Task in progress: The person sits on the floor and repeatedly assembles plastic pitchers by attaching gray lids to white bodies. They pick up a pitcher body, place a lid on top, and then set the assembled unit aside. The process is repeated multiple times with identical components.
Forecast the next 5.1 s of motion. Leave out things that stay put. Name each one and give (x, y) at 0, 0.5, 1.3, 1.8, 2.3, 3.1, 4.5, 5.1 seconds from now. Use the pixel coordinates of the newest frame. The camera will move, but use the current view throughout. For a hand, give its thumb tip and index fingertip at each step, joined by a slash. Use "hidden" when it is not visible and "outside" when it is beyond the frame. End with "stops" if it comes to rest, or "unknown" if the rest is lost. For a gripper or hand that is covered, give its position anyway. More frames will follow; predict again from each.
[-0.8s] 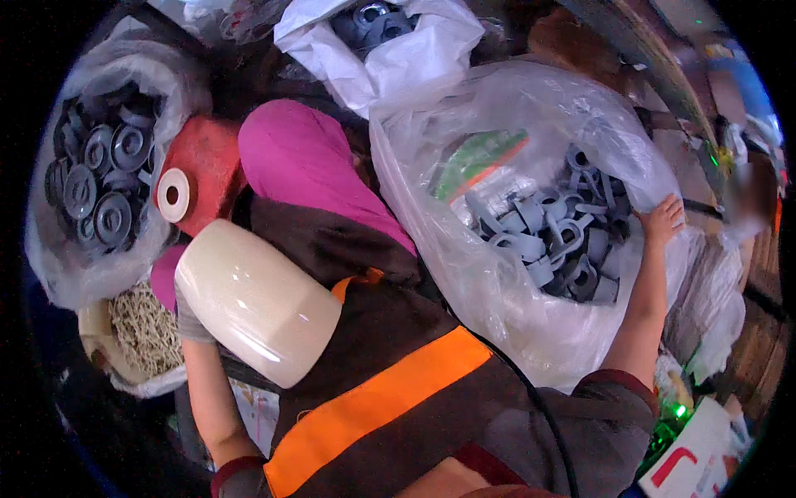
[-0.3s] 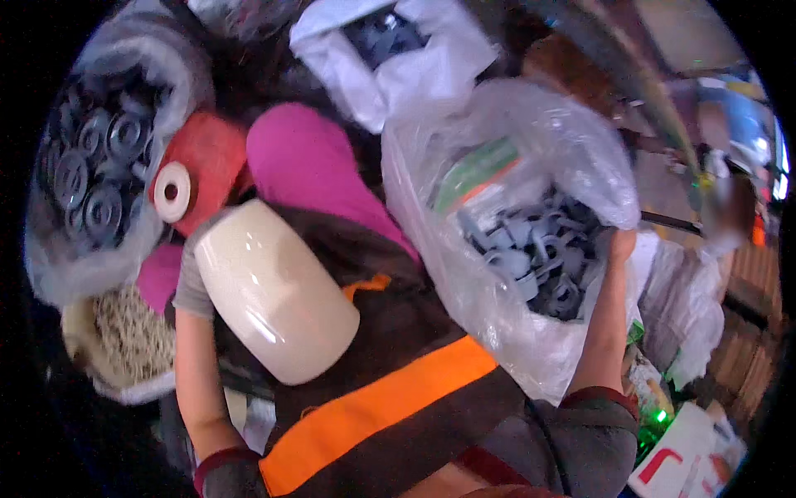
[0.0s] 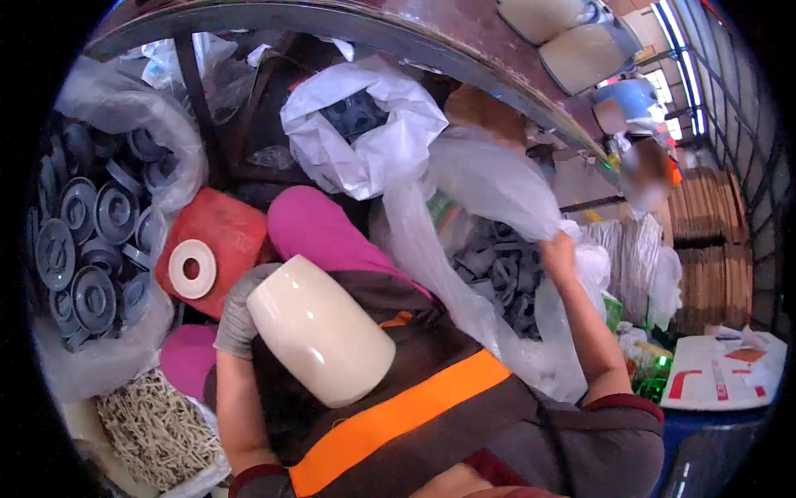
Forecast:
cream pitcher body: (321, 331) (284, 352) (305, 378) (313, 374) (314, 379) (312, 380) (330, 414) (240, 242)
gray pitcher top with handle: hidden hidden (413, 231) (380, 213) (343, 185) (242, 321) (276, 369) (244, 133)
white ring-shaped disc: (192, 269) (192, 269) (192, 269) (192, 269) (192, 269) (192, 269) (192, 269) (138, 273)
clear plastic bag of pitcher tops: (491, 255) (487, 254) (488, 225) stops
left hand: (278, 291)/(286, 275) (239, 297)/(251, 284) (240, 341)/(244, 319) (246, 335)/(251, 313) (229, 323)/(254, 308) (188, 353)/(229, 305) (291, 403)/(254, 347) (151, 267)/(123, 260)
right hand: (537, 236)/(540, 230) (527, 135)/(534, 132) (423, 245)/(428, 237) (390, 242)/(397, 229) (382, 199)/(376, 186) (260, 294)/(262, 288) (302, 338)/(272, 327) (285, 151)/(272, 128)

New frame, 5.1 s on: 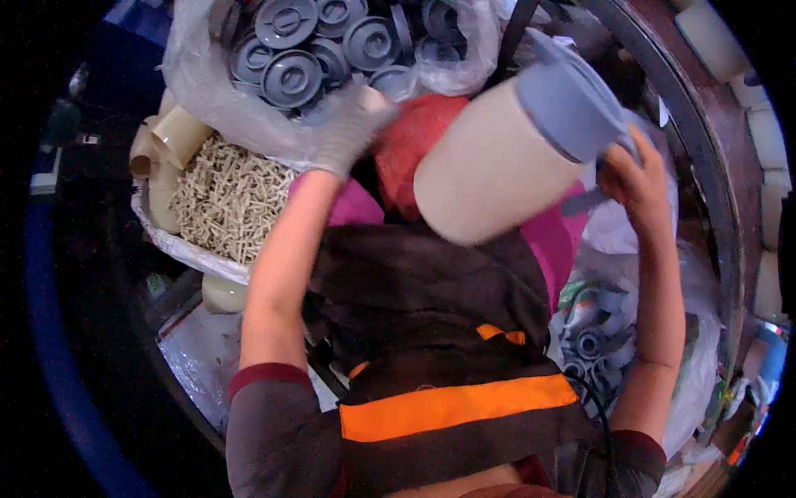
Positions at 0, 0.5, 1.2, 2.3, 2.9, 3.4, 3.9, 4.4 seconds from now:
cream pitcher body: (495, 168) (446, 143) (450, 151) (391, 201) (399, 193) (339, 164) (404, 231) (656, 20)
gray pitcher top with handle: (572, 102) (465, 108) (469, 113) (331, 179) (320, 184) (257, 195) (313, 214) hidden
white ring-shaped disc: (371, 100) (462, 57) (468, 63) (400, 137) stops
round gray base cap: hidden hidden hidden (378, 75) (397, 67) (422, 128) hidden hidden
left hand: (389, 107)/(366, 79) (477, 81)/(473, 23) (475, 73)/(484, 24) (322, 187)/(341, 178) (290, 199)/(306, 183) (239, 198)/(273, 177) (301, 252)/(296, 228) (226, 194)/(224, 176)
right hand: (597, 149)/(589, 121) (498, 132)/(505, 96) (503, 135)/(511, 110) (363, 50)/(365, 39) (397, 72)/(406, 52) (419, 157)/(414, 89) (460, 156)/(448, 166) (758, 125)/(734, 102)

